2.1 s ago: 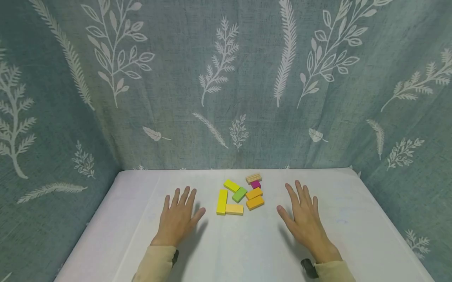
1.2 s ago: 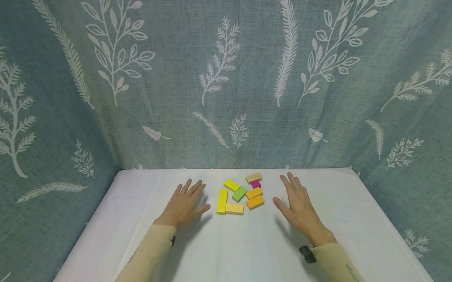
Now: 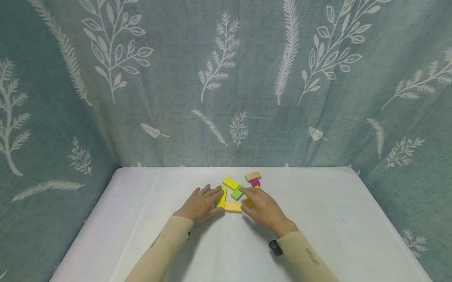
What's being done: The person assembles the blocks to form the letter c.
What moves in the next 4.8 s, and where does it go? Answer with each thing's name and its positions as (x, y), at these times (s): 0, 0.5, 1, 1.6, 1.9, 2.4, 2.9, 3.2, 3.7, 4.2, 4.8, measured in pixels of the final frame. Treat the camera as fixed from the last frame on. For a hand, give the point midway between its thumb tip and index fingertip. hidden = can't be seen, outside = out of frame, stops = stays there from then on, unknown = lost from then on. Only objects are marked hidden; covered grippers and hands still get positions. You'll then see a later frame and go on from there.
long yellow block: (222, 199) (217, 202) (211, 209) (209, 218) (209, 219) (209, 221) stops
pale peach block: (234, 207) (232, 207) (231, 208) (229, 208) (229, 208) (233, 201) (226, 195) (220, 195) (218, 200) stops
left hand: (219, 200) (214, 203) (208, 210) (205, 220) (205, 219) (204, 221) stops
right hand: (235, 198) (228, 203) (226, 206) (224, 208) (225, 207) (229, 201) (221, 195) (215, 195) (213, 199) stops

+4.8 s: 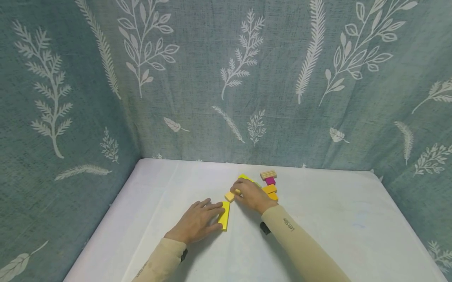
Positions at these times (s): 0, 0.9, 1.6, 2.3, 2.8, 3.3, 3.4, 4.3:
green block: (253, 188) (253, 188) (252, 190) (249, 196) (248, 192) (249, 188) (249, 188) (250, 210)
right hand: (227, 194) (240, 186) (243, 192) (241, 196) (241, 194) (242, 189) (242, 189) (242, 210)

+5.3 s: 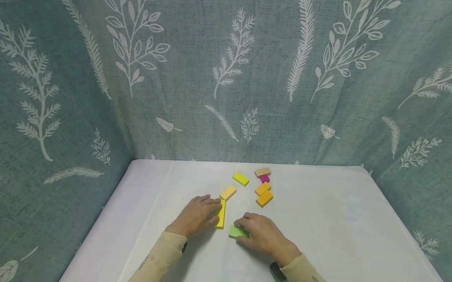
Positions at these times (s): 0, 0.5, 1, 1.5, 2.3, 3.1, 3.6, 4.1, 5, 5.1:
green block: (239, 233) (238, 235) (229, 242) (225, 240) stops
right hand: (230, 230) (233, 236) (224, 244) (220, 243) (219, 241) (233, 227) (251, 212) (259, 201) stops

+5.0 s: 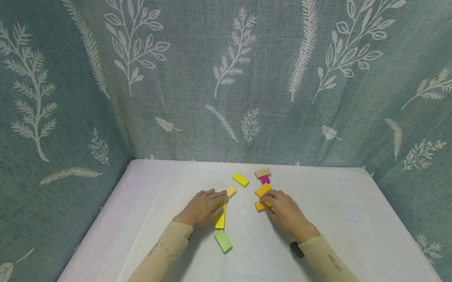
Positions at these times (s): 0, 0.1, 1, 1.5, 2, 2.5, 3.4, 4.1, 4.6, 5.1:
orange block: (263, 206) (263, 206) (268, 214) (264, 223) (259, 234) (254, 239) (248, 248) (243, 254) stops
right hand: (257, 206) (257, 205) (261, 215) (257, 225) (252, 235) (246, 240) (240, 249) (236, 254) stops

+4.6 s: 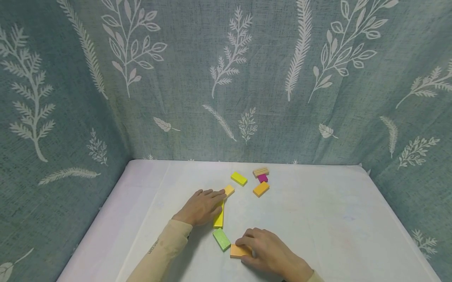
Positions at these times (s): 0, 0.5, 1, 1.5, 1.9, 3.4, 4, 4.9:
right hand: (233, 252) (233, 252) (232, 251) (244, 223) (251, 201) (236, 172) (235, 174) (231, 175)

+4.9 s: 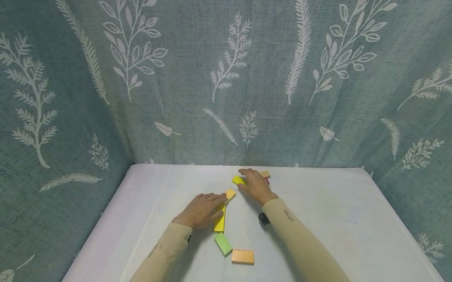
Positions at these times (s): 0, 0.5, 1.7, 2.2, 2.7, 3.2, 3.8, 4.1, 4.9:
short yellow block: (239, 182) (240, 182) (245, 178) (243, 183) (243, 188) stops
right hand: (232, 178) (233, 181) (239, 177) (236, 183) (237, 188) (237, 189) (236, 189) (245, 181) (253, 187)

